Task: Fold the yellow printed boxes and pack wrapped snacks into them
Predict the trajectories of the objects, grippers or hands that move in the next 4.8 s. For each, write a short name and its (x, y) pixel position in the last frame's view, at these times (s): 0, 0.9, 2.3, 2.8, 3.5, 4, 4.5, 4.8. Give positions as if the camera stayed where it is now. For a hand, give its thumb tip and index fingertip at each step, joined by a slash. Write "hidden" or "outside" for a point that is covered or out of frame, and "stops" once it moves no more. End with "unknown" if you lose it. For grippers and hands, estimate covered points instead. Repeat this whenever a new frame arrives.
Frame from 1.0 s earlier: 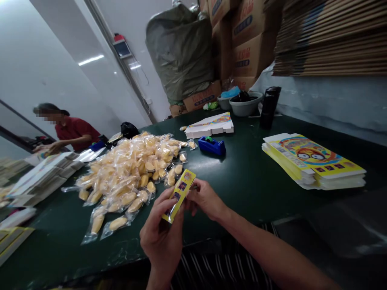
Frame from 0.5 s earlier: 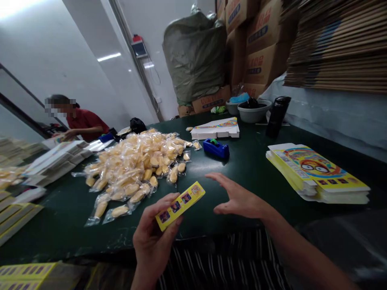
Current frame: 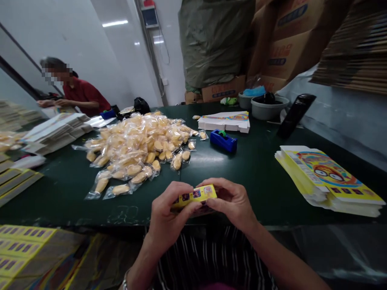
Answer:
yellow printed box: (193, 197) (183, 208) outside hidden hidden hidden hidden hidden
yellow printed box: (328, 173) (328, 173) hidden hidden (313, 162) (224, 184) (211, 188) (208, 190)
left hand: (198, 200)/(193, 192) (176, 207)/(172, 189) outside unknown
right hand: (205, 200)/(203, 185) (181, 190)/(184, 185) unknown

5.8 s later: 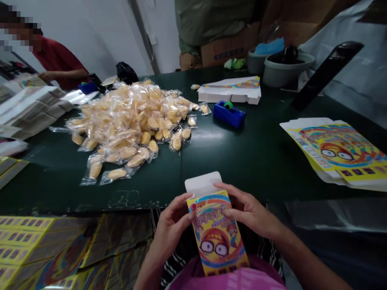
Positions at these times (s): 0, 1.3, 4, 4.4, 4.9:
yellow printed box: (216, 230) (240, 259) (210, 199) (196, 153) (185, 152)
left hand: (194, 210)/(193, 196) (225, 212)/(220, 217) (192, 173)/(189, 169) (192, 165)/(197, 157) (194, 171)/(205, 165)
right hand: (221, 210)/(212, 185) (242, 211)/(244, 212) (241, 110)/(239, 113) (233, 149)/(233, 158) (203, 159)/(197, 160)

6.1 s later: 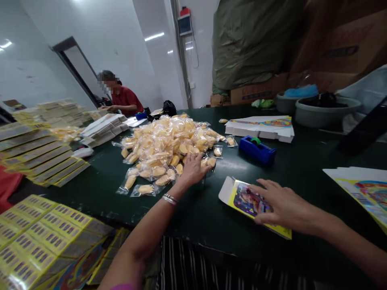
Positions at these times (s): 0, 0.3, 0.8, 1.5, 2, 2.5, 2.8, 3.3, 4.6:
wrapped yellow snacks: (207, 163) (215, 173) (227, 197) hidden hidden hidden hidden hidden hidden
wrapped yellow snacks: hidden (204, 163) (204, 163) (208, 162) (207, 193) (226, 197) (228, 196) (225, 198) hidden
left hand: (210, 166)/(203, 154) (214, 179)/(220, 174) (225, 205)/(234, 210) (206, 166)/(208, 167) (203, 198)/(208, 189) (220, 198)/(226, 201) (222, 197)/(230, 199) (221, 194)/(223, 182) (200, 181)/(202, 176)
right hand: (254, 213)/(246, 185) (266, 227)/(254, 191) (268, 232)/(252, 198) (264, 230)/(249, 198) (264, 230)/(250, 198) stops

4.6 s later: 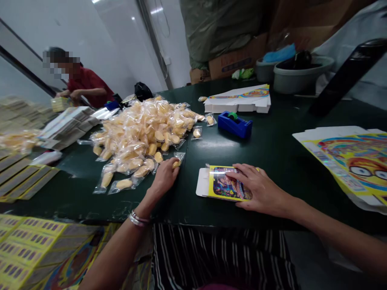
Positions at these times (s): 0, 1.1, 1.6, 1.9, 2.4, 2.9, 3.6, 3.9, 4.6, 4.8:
yellow printed box: (231, 183) hidden (201, 223) (201, 274) outside outside outside (199, 289) (199, 285) (197, 288)

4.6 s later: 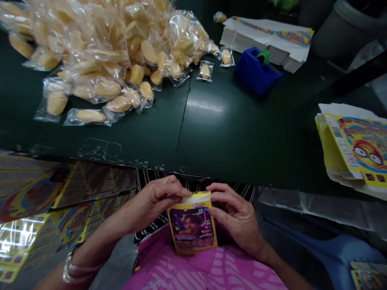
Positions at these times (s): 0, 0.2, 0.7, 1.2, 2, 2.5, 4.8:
yellow printed box: (193, 223) (192, 226) (194, 231) (194, 232) (199, 227) (202, 221) (225, 161)
left hand: (178, 196)/(195, 199) (177, 198)/(193, 206) (179, 213)/(190, 211) (186, 211)/(203, 203) (183, 209)/(186, 204) (187, 210)/(184, 190) (222, 135)/(211, 137)
right hand: (210, 207)/(207, 201) (209, 211)/(205, 193) (208, 212)/(204, 204) (203, 214)/(199, 194) (216, 206)/(214, 202) (223, 207)/(224, 202) (277, 69)/(271, 72)

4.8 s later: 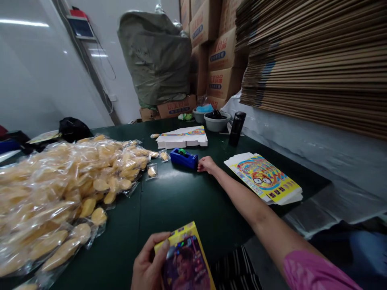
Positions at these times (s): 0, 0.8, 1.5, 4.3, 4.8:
yellow printed box: (184, 259) (143, 229) (139, 244) hidden hidden
yellow printed box: (262, 176) (262, 176) (262, 176) (251, 170) (247, 172)
left hand: (169, 238)/(168, 236) (147, 250)/(158, 243) (124, 276)/(116, 270) unknown
right hand: (195, 156)/(194, 157) (165, 229)/(169, 238) (144, 242)/(168, 224) (245, 183)/(252, 175) (246, 180)/(251, 168)

